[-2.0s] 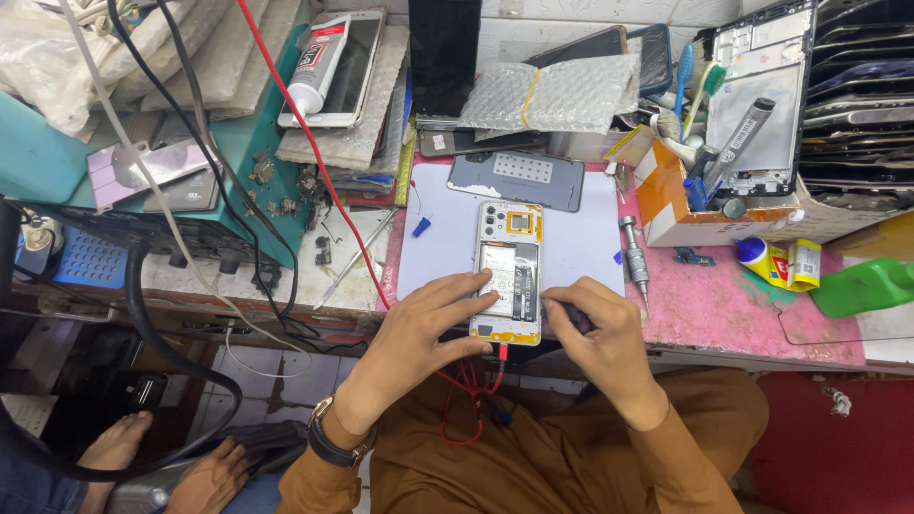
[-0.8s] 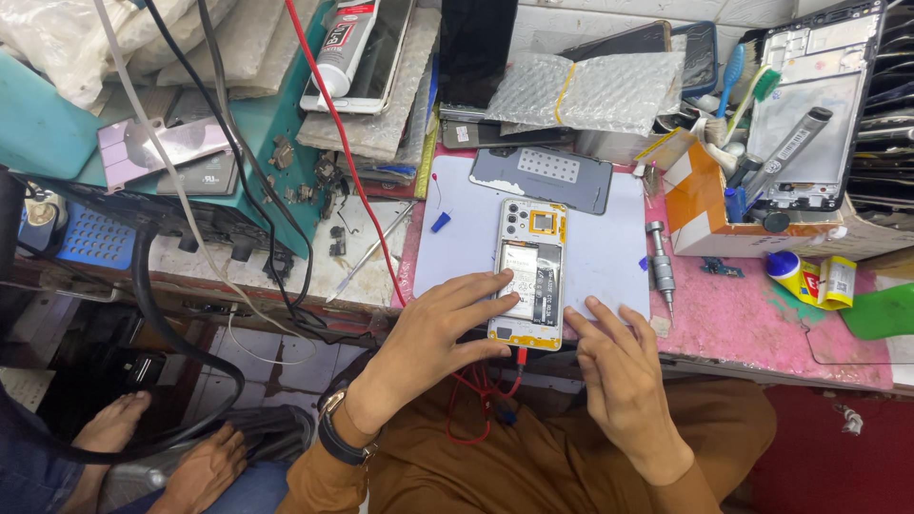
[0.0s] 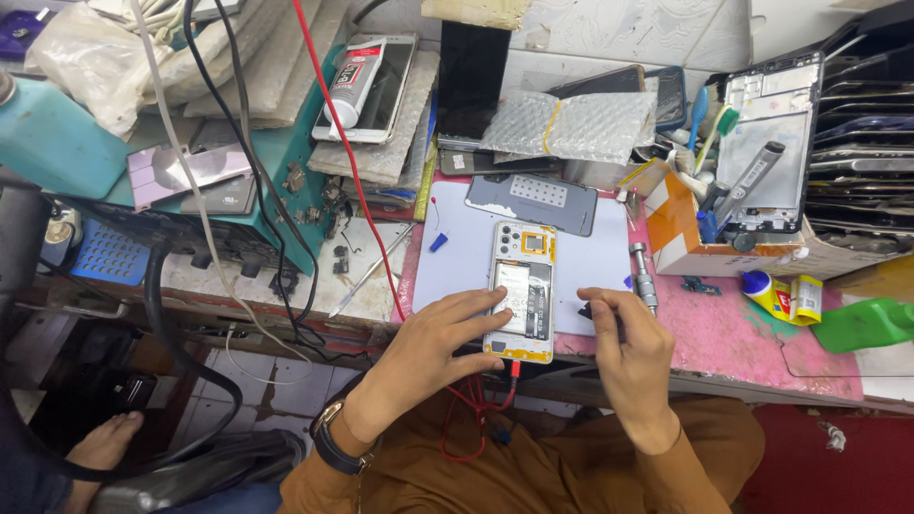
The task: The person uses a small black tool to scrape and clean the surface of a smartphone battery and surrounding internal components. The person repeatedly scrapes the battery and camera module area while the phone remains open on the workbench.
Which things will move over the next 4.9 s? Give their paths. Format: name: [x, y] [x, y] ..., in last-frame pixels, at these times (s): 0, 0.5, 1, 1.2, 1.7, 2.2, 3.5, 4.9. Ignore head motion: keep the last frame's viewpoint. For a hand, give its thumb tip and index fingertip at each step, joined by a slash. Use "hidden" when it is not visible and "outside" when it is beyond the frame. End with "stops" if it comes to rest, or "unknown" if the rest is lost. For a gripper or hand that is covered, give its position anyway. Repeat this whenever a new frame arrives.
small black scraping tool: [586, 310] [561, 296] [564, 282] [563, 279] [562, 281] [561, 285] [560, 289] [560, 293]
left hand: [500, 367]/[507, 314] [520, 338]/[520, 296] [540, 317]/[541, 286] [543, 315]/[541, 286] stops
right hand: [593, 296]/[591, 291] [572, 299]/[564, 290] [568, 288]/[565, 278] [566, 286]/[565, 277] [567, 291]/[561, 282] [565, 288]/[563, 276] [564, 297]/[560, 282] [566, 297]/[564, 283]

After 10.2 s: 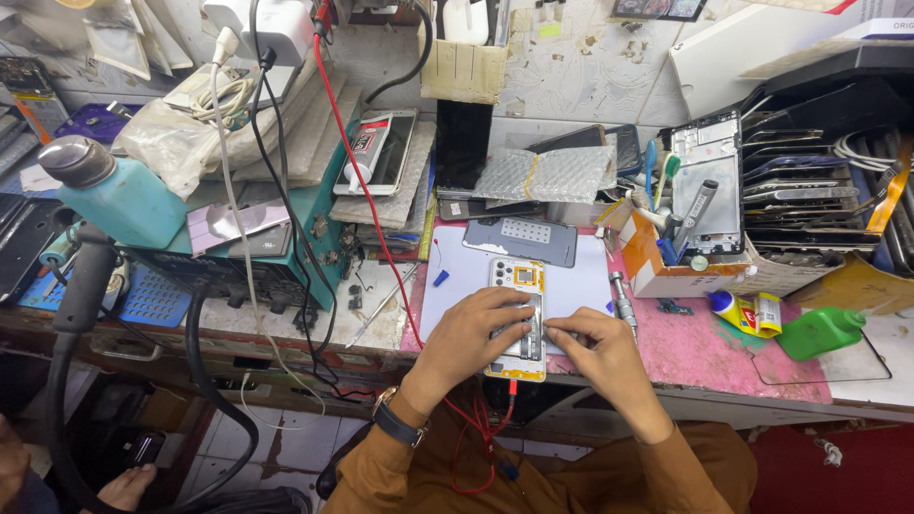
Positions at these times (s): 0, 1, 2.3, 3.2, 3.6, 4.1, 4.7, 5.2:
small black scraping tool: [548, 330] [547, 332] [547, 326] [546, 330] [544, 323] [544, 339] [543, 349] [564, 336]
left hand: [526, 331]/[527, 312] [526, 330]/[527, 314] [525, 331]/[526, 313] [525, 329]/[526, 312] [525, 333]/[526, 315] [523, 328]/[524, 312] [522, 330]/[523, 314] [562, 359]/[558, 334]
right hand: [550, 337]/[545, 326] [549, 335]/[545, 325] [552, 329]/[549, 317] [549, 335]/[544, 323] [551, 330]/[548, 317] [546, 342]/[540, 330] [553, 355]/[545, 345] [575, 340]/[571, 331]

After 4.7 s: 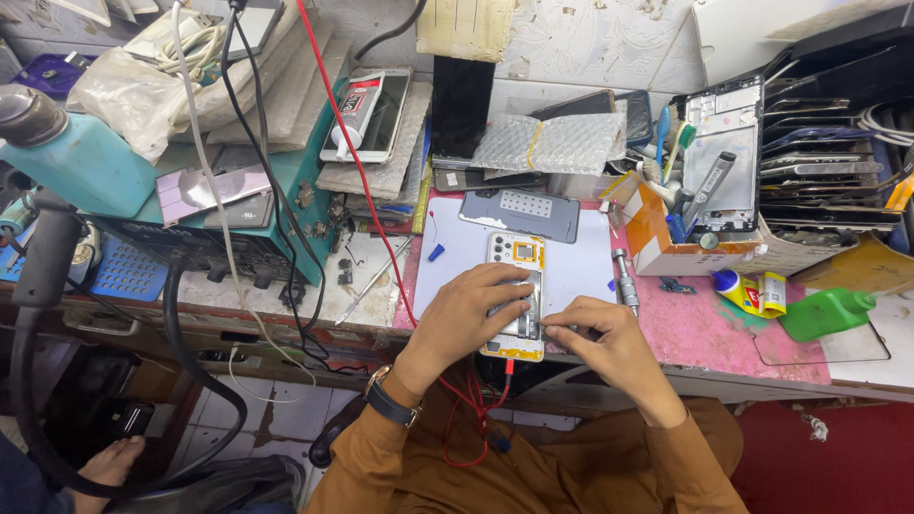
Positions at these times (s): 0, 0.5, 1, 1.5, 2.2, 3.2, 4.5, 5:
small black scraping tool: [546, 328] [567, 314] [589, 293] [588, 285] [586, 273] [549, 256] stops
left hand: [525, 309]/[527, 292] [568, 340]/[564, 314] [575, 442]/[567, 428] [547, 344]/[548, 304] [549, 311]/[541, 274] [540, 307]/[530, 267] stops
right hand: [556, 334]/[547, 324] [578, 319]/[574, 310] [598, 296]/[593, 289] [686, 285]/[693, 281] [589, 275]/[589, 277] [555, 260]/[551, 254] stops

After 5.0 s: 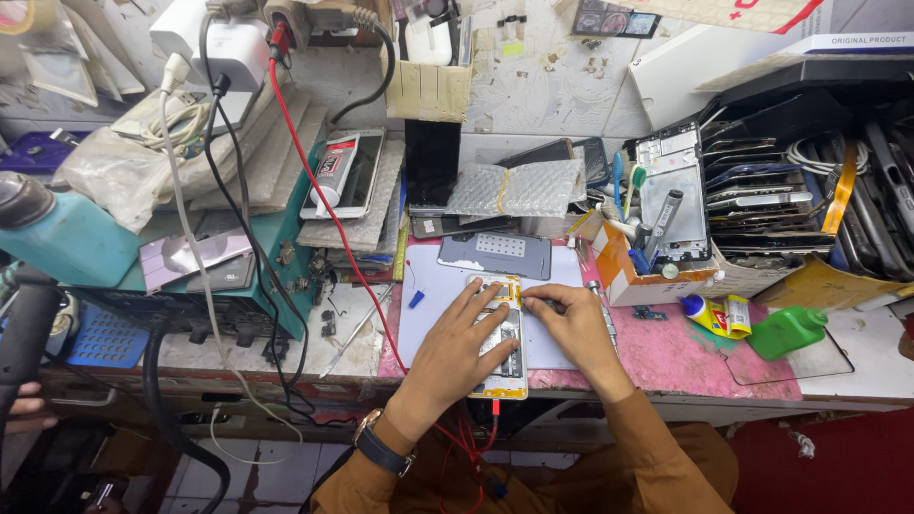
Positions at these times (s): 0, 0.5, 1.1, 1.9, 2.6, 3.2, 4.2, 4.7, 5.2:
small black scraping tool: [524, 300] [524, 300] [522, 301] [528, 296] [526, 292] [524, 298] [529, 300] [533, 297] [542, 290]
left hand: [515, 344]/[505, 307] [514, 346]/[506, 310] [514, 346]/[506, 308] [515, 347]/[507, 310] [515, 347]/[507, 311] [513, 345]/[505, 309] [514, 345]/[506, 309] [513, 345]/[505, 310] [535, 365]/[527, 348]
right hand: [528, 299]/[525, 291] [528, 302]/[525, 293] [525, 301]/[522, 293] [529, 302]/[525, 295] [533, 296]/[533, 286] [529, 301]/[527, 292] [529, 305]/[527, 294] [538, 302]/[536, 296] [547, 290]/[543, 279]

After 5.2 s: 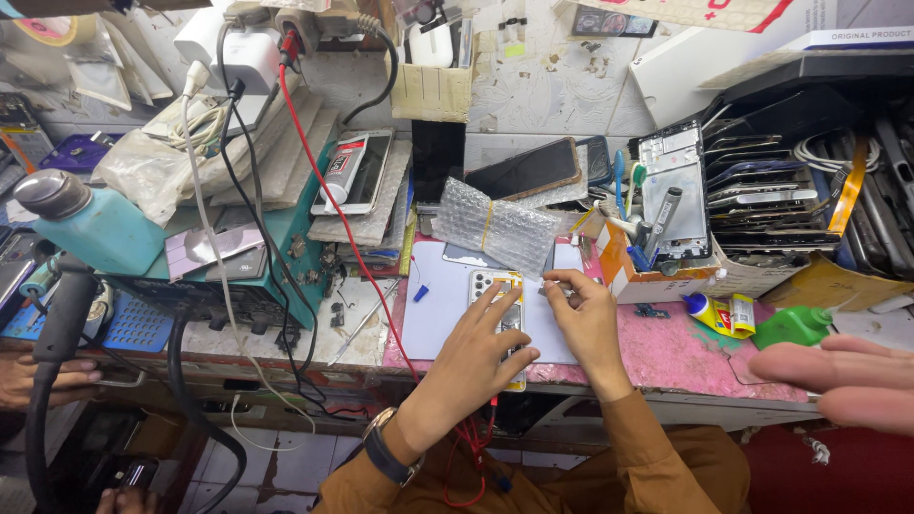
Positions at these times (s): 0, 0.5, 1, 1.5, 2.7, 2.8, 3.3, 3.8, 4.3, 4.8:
small black scraping tool: [544, 287] [528, 297] [498, 287] [497, 305] [475, 287] [474, 288] [474, 295] [473, 302] [472, 317] [473, 311]
left hand: [534, 358]/[527, 342] [494, 376]/[496, 349] [461, 396]/[458, 377] [466, 394]/[462, 363] [475, 391]/[455, 262] stops
right hand: [549, 287]/[545, 276] [542, 295]/[535, 290] [514, 301]/[504, 293] [512, 306]/[510, 306] [477, 289]/[478, 279] [477, 293]/[476, 283] [476, 298]/[477, 289] [476, 305]/[477, 298] [475, 318]/[475, 312] [476, 316]/[475, 308]

